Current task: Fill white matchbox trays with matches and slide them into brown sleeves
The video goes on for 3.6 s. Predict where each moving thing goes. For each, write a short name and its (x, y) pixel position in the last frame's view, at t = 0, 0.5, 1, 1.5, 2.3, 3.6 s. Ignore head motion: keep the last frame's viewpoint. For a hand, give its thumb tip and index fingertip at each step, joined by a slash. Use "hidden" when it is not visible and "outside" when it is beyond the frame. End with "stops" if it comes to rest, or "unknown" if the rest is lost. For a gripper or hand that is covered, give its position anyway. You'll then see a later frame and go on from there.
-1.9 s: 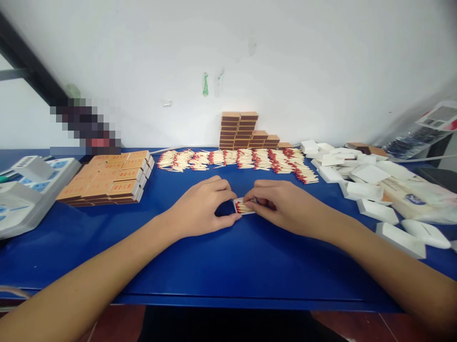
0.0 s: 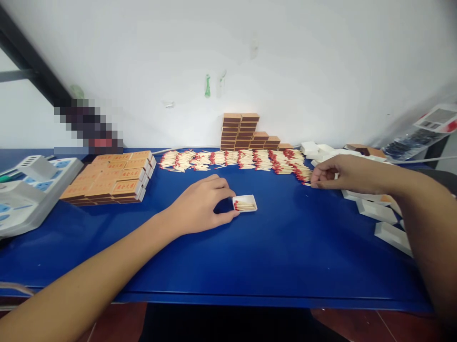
small bunch of red-tipped matches: (309, 183) (308, 186) (297, 189) (301, 190) (248, 204) hidden
right hand: (311, 185)/(316, 189) (310, 187)/(316, 190) (300, 191)/(307, 195) (299, 191)/(309, 193) (249, 203)/(254, 207) (295, 180)/(305, 182)

